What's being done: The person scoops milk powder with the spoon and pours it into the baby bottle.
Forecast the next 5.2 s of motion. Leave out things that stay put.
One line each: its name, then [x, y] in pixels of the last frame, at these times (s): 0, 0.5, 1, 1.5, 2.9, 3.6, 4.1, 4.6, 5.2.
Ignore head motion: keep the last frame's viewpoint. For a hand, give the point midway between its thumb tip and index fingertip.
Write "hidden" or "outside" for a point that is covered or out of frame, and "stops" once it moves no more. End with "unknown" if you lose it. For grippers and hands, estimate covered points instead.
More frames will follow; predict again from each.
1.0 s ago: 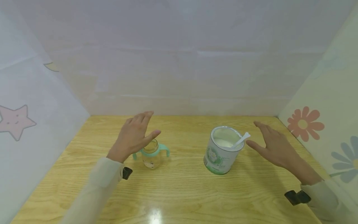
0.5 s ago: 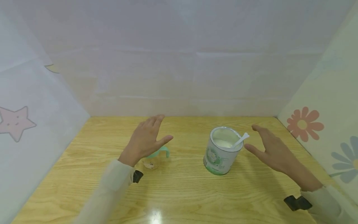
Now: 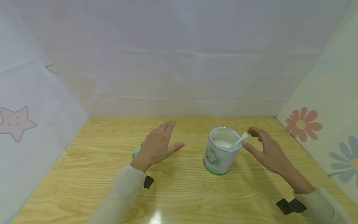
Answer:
white plastic measuring spoon: [239, 141] [239, 141] [238, 142] [237, 143] [232, 142] [228, 137] [225, 140] [223, 142] [223, 145]
left hand: [184, 133] [195, 143] [205, 145] [213, 148] [222, 148] stops
right hand: [251, 137] [249, 135] [246, 137] [247, 137] [238, 138] [237, 135] [234, 142] [233, 147] [231, 145]

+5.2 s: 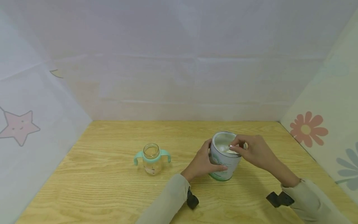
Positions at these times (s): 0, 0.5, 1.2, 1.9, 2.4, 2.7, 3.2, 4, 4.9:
white plastic measuring spoon: [227, 149] [228, 150] [231, 148] [234, 146] [236, 145] [236, 143] [235, 141] stops
right hand: [235, 150] [234, 149] [236, 142] [240, 139] [243, 136] [244, 133] [242, 131] [241, 133] [243, 128]

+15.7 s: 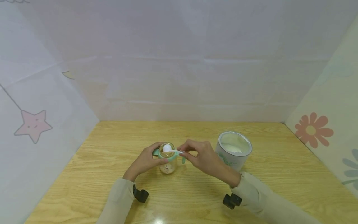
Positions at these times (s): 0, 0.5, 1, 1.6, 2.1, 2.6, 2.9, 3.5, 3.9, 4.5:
white plastic measuring spoon: [173, 151] [174, 153] [174, 152] [174, 152] [176, 148] [183, 144] [188, 142] [197, 140] [206, 139] [217, 139]
left hand: [171, 152] [171, 153] [171, 152] [171, 152] [173, 149] [177, 146] [179, 146] [184, 143] [191, 142] [202, 142]
right hand: [184, 155] [186, 160] [187, 162] [187, 161] [188, 156] [195, 152] [200, 149] [211, 147] [219, 147] [229, 146]

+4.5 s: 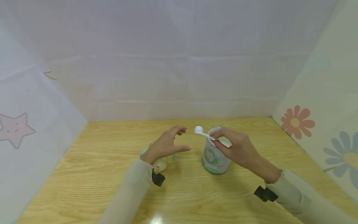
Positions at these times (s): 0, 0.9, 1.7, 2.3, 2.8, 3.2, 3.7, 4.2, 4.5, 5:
white plastic measuring spoon: [206, 135] [220, 134] [221, 137] [218, 139] [217, 140] [217, 141] [217, 141] [219, 140] [220, 139] [224, 137]
left hand: [192, 139] [208, 141] [212, 142] [215, 144] stops
right hand: [217, 141] [230, 138] [229, 139] [227, 139] [225, 139] [223, 140] [222, 137] [224, 133] [225, 131] [229, 129]

